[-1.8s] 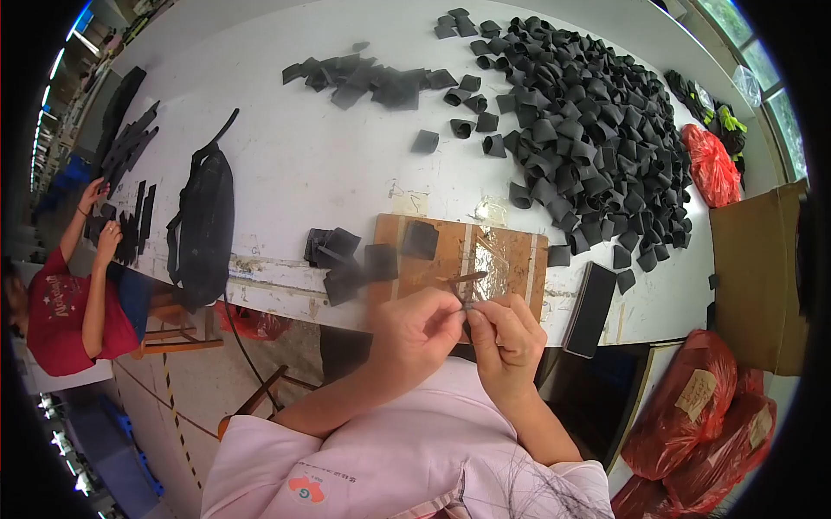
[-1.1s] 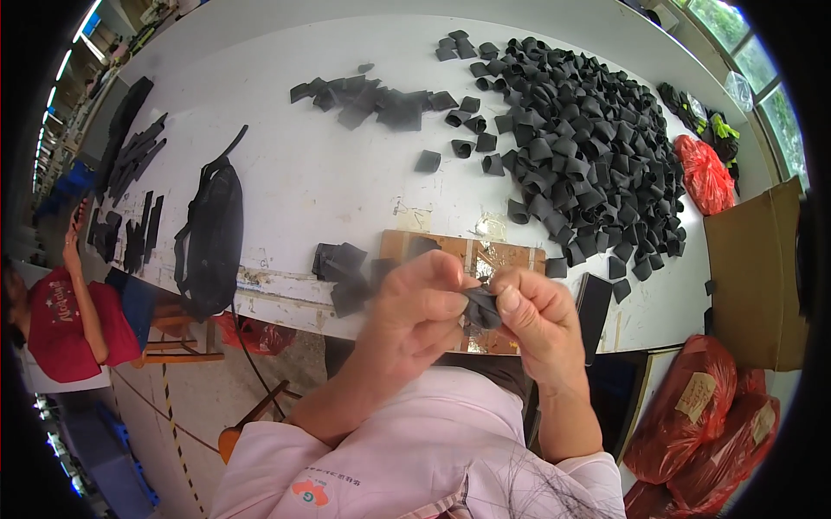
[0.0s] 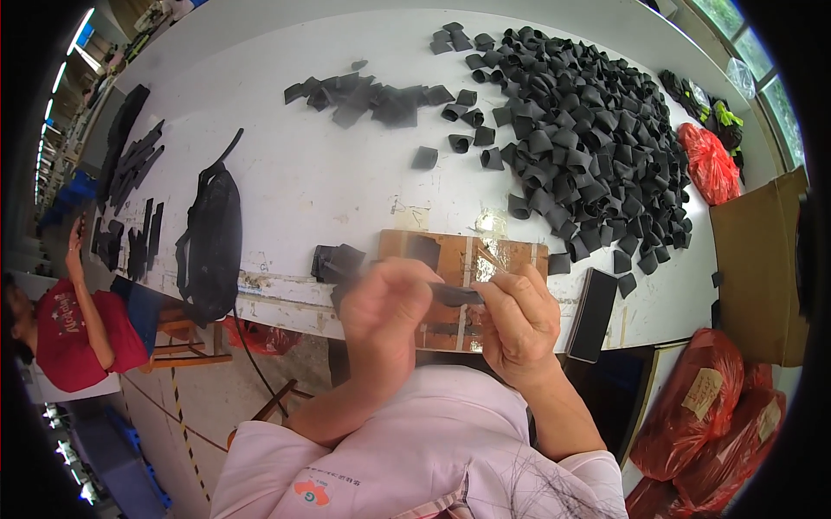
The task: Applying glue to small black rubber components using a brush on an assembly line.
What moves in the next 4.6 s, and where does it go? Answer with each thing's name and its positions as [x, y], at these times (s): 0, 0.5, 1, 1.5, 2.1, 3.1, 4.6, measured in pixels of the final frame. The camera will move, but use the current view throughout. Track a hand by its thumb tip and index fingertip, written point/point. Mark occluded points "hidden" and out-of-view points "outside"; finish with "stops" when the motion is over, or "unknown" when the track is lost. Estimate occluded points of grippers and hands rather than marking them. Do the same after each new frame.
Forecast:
black rubber sleeve: [421, 250] [421, 250] [426, 247] [453, 306] [450, 340] [457, 314] [465, 287]
left hand: [414, 284]/[423, 276] [458, 289]/[456, 291] [429, 250]/[418, 240] [434, 322]/[430, 310] [442, 328]/[442, 323] [445, 313]/[448, 299] [442, 285]/[445, 267]
right hand: [482, 295]/[478, 281] [477, 297]/[483, 284] [494, 292]/[484, 296] [459, 312]/[447, 315] [467, 337]/[460, 328] [476, 314]/[471, 311] [484, 296]/[487, 288]

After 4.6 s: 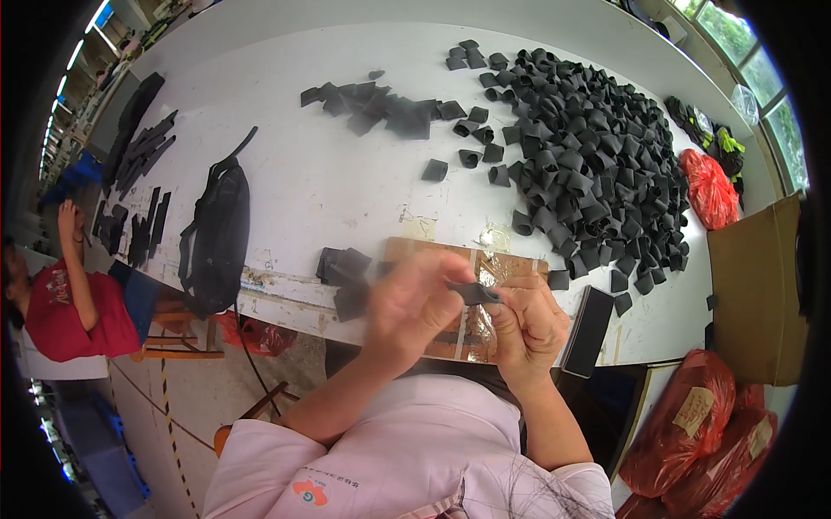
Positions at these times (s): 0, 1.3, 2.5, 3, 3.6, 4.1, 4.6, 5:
black rubber sleeve: [352, 263] [352, 263] [360, 263] [422, 303] [465, 326] [481, 295] [468, 309] [482, 299]
left hand: [452, 290]/[455, 274] [472, 289]/[485, 269] [352, 283]/[352, 286] [400, 306]/[398, 306] [453, 330]/[454, 304] [452, 290]/[459, 272] [452, 295]/[455, 280] [474, 294]/[477, 286]
right hand: [489, 305]/[492, 297] [487, 303]/[485, 295] [473, 321]/[464, 332] [432, 337]/[437, 329] [477, 319]/[476, 314] [507, 266]/[488, 285] [481, 279]/[480, 307] [470, 329]/[502, 278]

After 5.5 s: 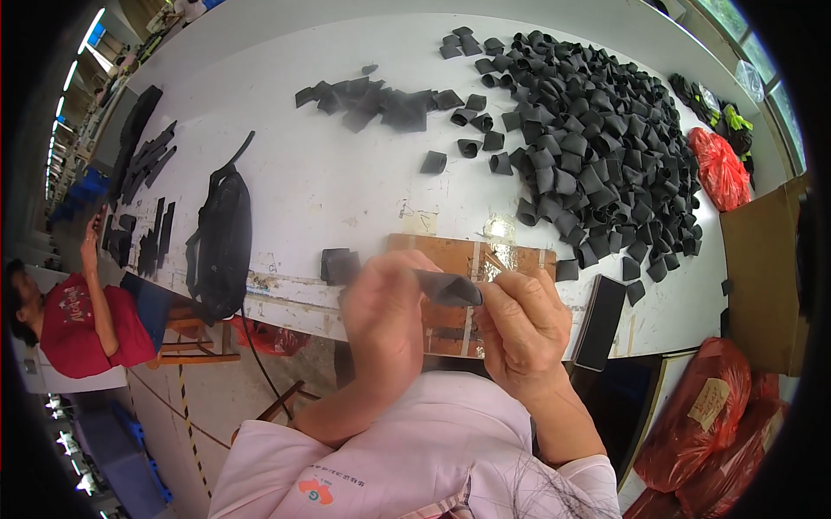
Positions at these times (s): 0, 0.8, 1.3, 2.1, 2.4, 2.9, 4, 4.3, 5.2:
black rubber sleeve: [449, 289] [457, 304] [468, 300] hidden hidden hidden hidden hidden hidden
black rubber sleeve: [390, 272] [390, 272] [390, 272] [445, 346] [474, 339] [466, 332] [467, 294] [470, 296] hidden
left hand: [406, 276]/[422, 274] [434, 297]/[438, 281] [470, 303]/[468, 288] [425, 324]/[423, 322] [452, 348]/[456, 332] [463, 336]/[459, 332] [457, 285]/[461, 252] [454, 292]/[461, 279] [333, 258]/[322, 245]
right hand: [478, 309]/[491, 281] [469, 314]/[476, 287] [481, 304]/[482, 288] [451, 328]/[462, 312] [487, 321]/[480, 324] [468, 338]/[475, 327] [482, 279]/[492, 281] [454, 322]/[483, 283] [525, 289]/[512, 295]

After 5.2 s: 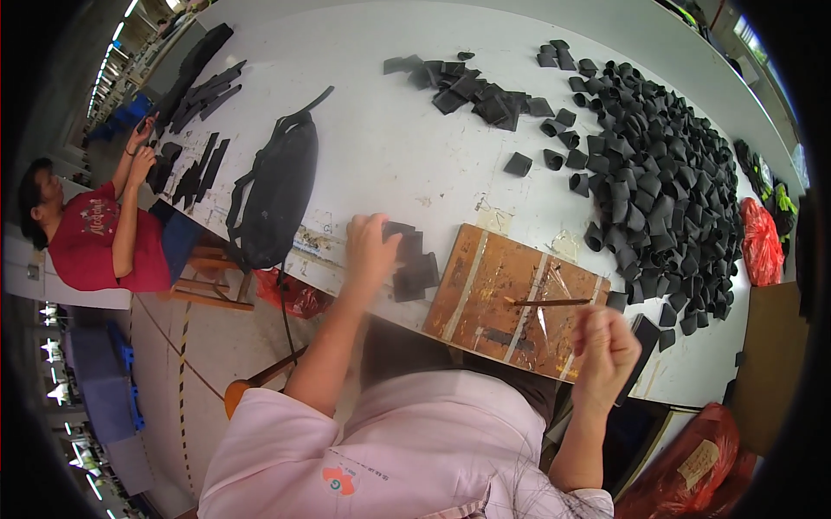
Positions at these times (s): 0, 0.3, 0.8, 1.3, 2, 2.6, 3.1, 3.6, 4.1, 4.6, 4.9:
black rubber sleeve: hidden [425, 225] [471, 261] [487, 285] [530, 335] [555, 301] [554, 295] [551, 308] [568, 300] [553, 296] [549, 295]
black rubber sleeve: hidden [432, 234] [468, 264] [474, 249] stops
left hand: [393, 233]/[385, 218] [414, 229]/[409, 221] [441, 245]/[441, 225] [468, 299]/[473, 293] [517, 332]/[525, 314] [542, 289]/[547, 259] [532, 274]/[540, 274] [528, 299]/[532, 287] [565, 305]/[577, 290] [553, 305]/[555, 292] [545, 301]/[547, 286]
right hand: [595, 311]/[578, 314] [484, 327]/[483, 324] [503, 292]/[500, 268] [510, 315]/[512, 289] [550, 338]/[547, 342] [574, 285]/[565, 300] [550, 312]/[575, 296] [558, 317]/[574, 304] [569, 303]/[575, 295] [556, 309]/[566, 299] [555, 313]/[568, 298]

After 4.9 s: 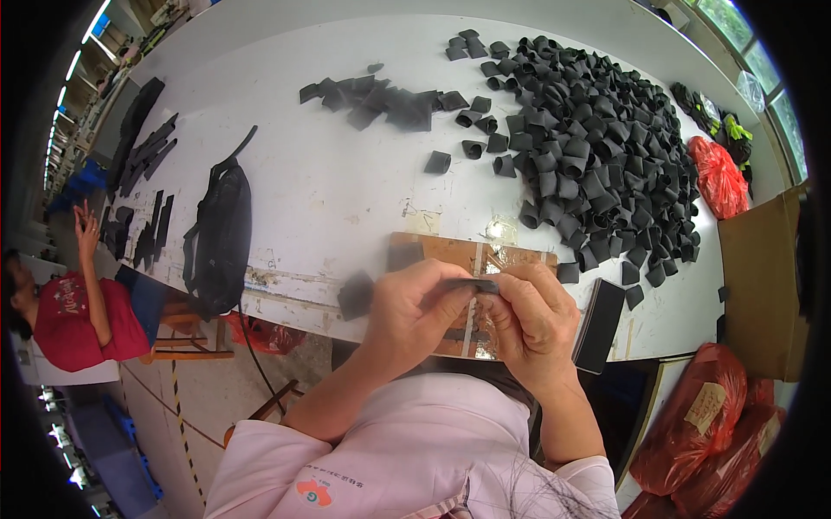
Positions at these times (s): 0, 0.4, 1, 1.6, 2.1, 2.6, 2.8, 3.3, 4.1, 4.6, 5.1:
black rubber sleeve: [473, 284] [470, 282] [468, 281] [453, 283] hidden hidden hidden hidden hidden hidden hidden
black rubber sleeve: hidden hidden hidden hidden [437, 288] [459, 311] [461, 304] [464, 298] [467, 318] [474, 308] [477, 289]
left hand: [470, 290]/[470, 275] [457, 283]/[461, 283] [457, 280]/[461, 262] [457, 285]/[457, 280] [428, 306]/[428, 296] [455, 321]/[456, 316] [450, 311]/[445, 299] [457, 314]/[450, 299] [456, 320]/[454, 301] [449, 297]/[469, 268] [463, 276]/[469, 243]
right hand: [483, 301]/[491, 283] [482, 294]/[487, 278] [477, 294]/[485, 281] [485, 306]/[491, 296] [472, 335]/[470, 333] [463, 333]/[473, 319] [469, 322]/[474, 305] [467, 325]/[475, 307] [481, 324]/[478, 321] [497, 276]/[494, 297] [487, 276]/[490, 285]

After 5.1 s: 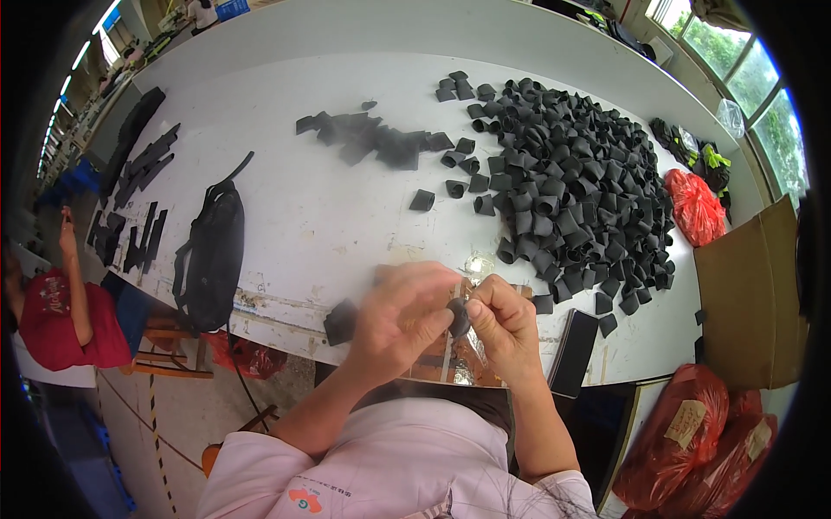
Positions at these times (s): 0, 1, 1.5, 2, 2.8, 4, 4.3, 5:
black rubber sleeve: [384, 274] [384, 274] [384, 274] [392, 278] [436, 361] [453, 326] stops
left hand: [445, 306]/[450, 276] [415, 299]/[429, 293] [442, 311]/[446, 307] [404, 297]/[397, 288] [435, 351]/[439, 346] [424, 313]/[436, 297] [437, 307]/[442, 289] [444, 308]/[445, 306]
right hand: [466, 306]/[468, 315] [455, 329]/[465, 311] [470, 333]/[470, 316] [479, 327]/[470, 329] [460, 363]/[451, 349] [481, 296]/[472, 319] [472, 293]/[464, 315] [437, 341]/[469, 301]

